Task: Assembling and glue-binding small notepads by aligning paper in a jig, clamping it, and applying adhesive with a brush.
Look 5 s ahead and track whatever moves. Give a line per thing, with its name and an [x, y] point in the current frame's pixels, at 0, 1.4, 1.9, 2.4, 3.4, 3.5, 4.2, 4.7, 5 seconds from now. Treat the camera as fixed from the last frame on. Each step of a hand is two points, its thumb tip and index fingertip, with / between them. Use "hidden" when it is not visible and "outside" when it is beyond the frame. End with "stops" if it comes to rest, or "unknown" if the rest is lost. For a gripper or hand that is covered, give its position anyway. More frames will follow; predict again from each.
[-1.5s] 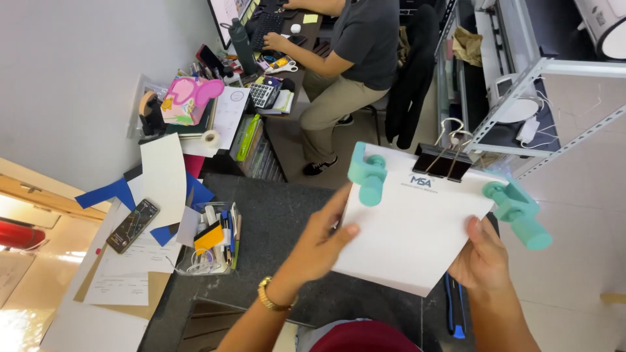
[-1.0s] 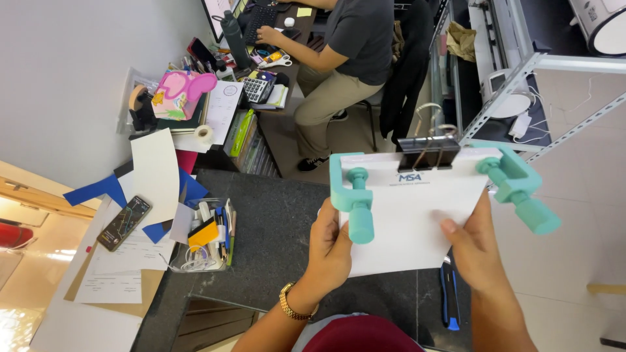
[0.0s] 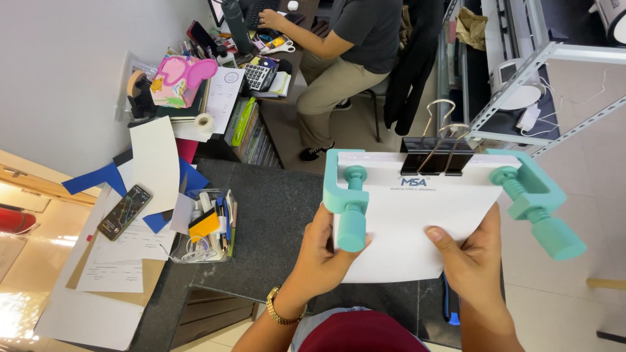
white paper stack with teal clamps and black binder clip: [413, 213] [389, 223] [389, 226] [388, 228] [412, 253] [417, 253] [390, 250] [387, 248] [385, 247]
left hand: [367, 236]/[363, 208] [354, 227]/[343, 186] [363, 227]/[342, 235] [360, 227]/[345, 229] [367, 269]/[367, 252] [368, 270]/[365, 254] [349, 256]/[351, 247] [325, 249]/[345, 241] [325, 247]/[345, 240]
right hand: [433, 228]/[462, 184] [415, 231]/[436, 193] [415, 235]/[436, 193] [412, 237]/[431, 200] [443, 259]/[446, 234] [450, 265]/[452, 240] [456, 276]/[437, 256] [439, 275]/[426, 257] [431, 273]/[423, 258]

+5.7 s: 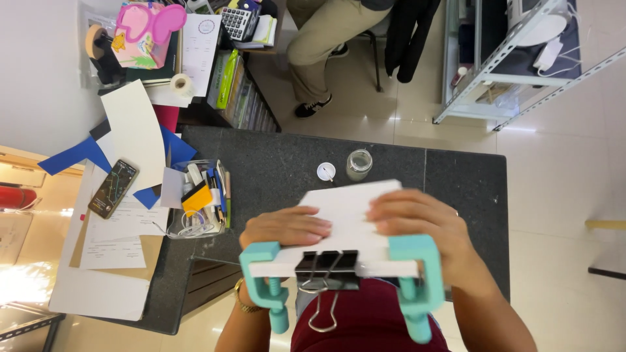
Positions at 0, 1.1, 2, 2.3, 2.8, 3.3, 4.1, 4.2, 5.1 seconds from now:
white paper stack with teal clamps and black binder clip: [347, 230] [239, 204] [234, 206] [237, 210] [238, 214] [235, 213] [228, 220] stops
thin black-handled glue brush: hidden [368, 186] [380, 160] [387, 157] [388, 165] [385, 161] [313, 267] [307, 265] [308, 269]
left hand: [289, 264]/[319, 245] [181, 226]/[219, 219] [186, 229]/[213, 219] [201, 240]/[216, 221] [201, 244]/[219, 225] [192, 234]/[216, 225] [181, 244]/[223, 241] stops
right hand: [396, 254]/[375, 230] [374, 202]/[363, 192] [376, 160]/[372, 160] [382, 157]/[378, 156] [402, 158]/[396, 168] [393, 160]/[387, 162] [356, 297]/[354, 276] [354, 296]/[348, 276] [347, 294]/[342, 278]

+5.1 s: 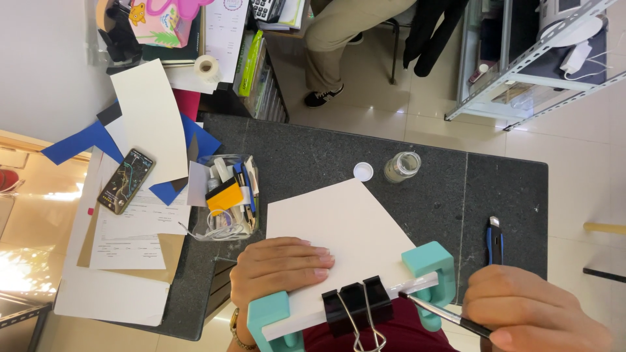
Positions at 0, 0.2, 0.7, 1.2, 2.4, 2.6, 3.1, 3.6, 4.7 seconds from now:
white paper stack with teal clamps and black binder clip: [338, 250] [338, 250] [335, 249] [336, 249] [346, 252] [347, 253] [353, 254] stops
thin black-handled glue brush: [468, 325] [491, 317] [498, 323] [492, 317] [465, 343] [445, 346] [489, 348] [506, 341] [517, 342]
left hand: [295, 283]/[327, 276] [296, 282]/[327, 276] [288, 285]/[323, 273] [286, 285]/[323, 274] [298, 288]/[332, 278] [299, 289]/[331, 280] [305, 288]/[339, 280] [327, 285]/[349, 282] [314, 284]/[343, 281]
right hand: [491, 347]/[488, 329] [489, 334]/[524, 324] [497, 347]/[532, 335] [537, 350]/[530, 329] outside/[465, 335] outside/[445, 337] outside/[487, 341] [492, 340]/[518, 344] outside

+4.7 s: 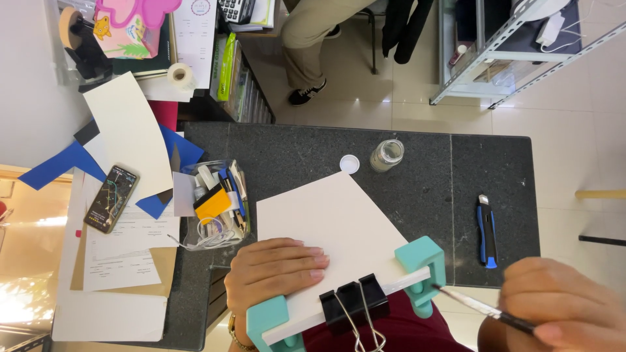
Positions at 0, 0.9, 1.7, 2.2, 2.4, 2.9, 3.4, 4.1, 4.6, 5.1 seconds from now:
white paper stack with teal clamps and black binder clip: [332, 247] [333, 248] [336, 250] [343, 256] [342, 255] [343, 254] [343, 254] [344, 256] stops
thin black-handled glue brush: [503, 317] [474, 317] [505, 322] [493, 322] [505, 319] [499, 314] [506, 329] [479, 324] [479, 323] [475, 329]
left hand: [292, 284]/[325, 276] [291, 282]/[326, 277] [297, 284]/[326, 276] [302, 291]/[333, 282] [303, 289]/[333, 283] [309, 285]/[336, 282] [308, 287]/[335, 281] [310, 289]/[339, 284] [315, 288]/[340, 285] [317, 293]/[341, 285]
right hand: [506, 336]/[542, 327] [492, 335]/[485, 317] [499, 329]/[516, 320] [495, 333]/[532, 337] [504, 323]/[543, 328] [538, 341]/[544, 333] [520, 349]/[526, 332] [502, 332]/[504, 328] [494, 327]/[495, 322] [498, 339]/[483, 321]

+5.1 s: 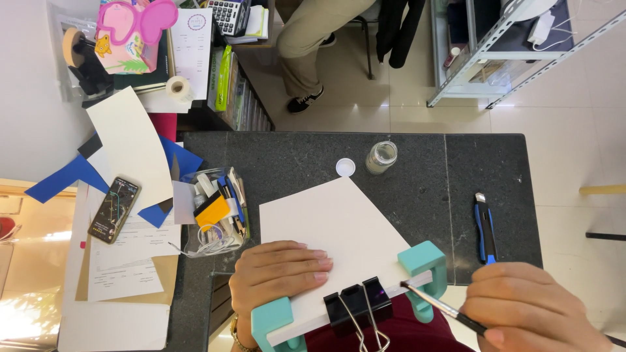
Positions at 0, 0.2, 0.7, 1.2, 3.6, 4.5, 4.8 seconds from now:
white paper stack with teal clamps and black binder clip: [334, 251] [335, 252] [338, 253] [339, 253] [347, 231] [338, 224] [336, 225]
thin black-handled glue brush: [462, 318] [494, 311] [475, 323] [450, 333] hidden [435, 319] [396, 341]
left hand: [303, 284]/[328, 277] [305, 284]/[331, 279] [303, 286]/[332, 281] [305, 286]/[331, 279] [337, 279]/[349, 244] [331, 269]/[351, 237] [329, 271]/[348, 237]
right hand: [483, 326]/[470, 310] [497, 319]/[538, 331] [498, 338]/[481, 318] [471, 345]/[456, 325] unknown

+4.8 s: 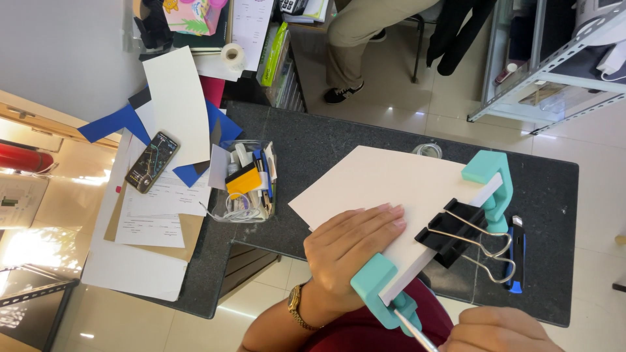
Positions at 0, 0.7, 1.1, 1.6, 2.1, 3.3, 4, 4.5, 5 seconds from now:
white paper stack with teal clamps and black binder clip: [397, 209] [397, 210] [395, 209] [399, 209] [403, 209] [399, 209] [403, 230] [376, 281] [388, 308]
thin black-handled glue brush: [423, 339] [449, 335] [473, 325] [420, 343] [454, 323] [423, 342] hidden hidden outside
left hand: [387, 251]/[404, 224] [391, 245]/[404, 224] [387, 242]/[403, 223] [388, 246]/[407, 223] [400, 250]/[409, 221] [390, 242]/[405, 219] [367, 283]/[384, 240] [392, 345]/[393, 294] outside/[411, 309]
right hand: outside [466, 351]/[445, 334] [491, 342]/[471, 321] outside [460, 332]/[455, 320] [447, 351]/[433, 339] unknown

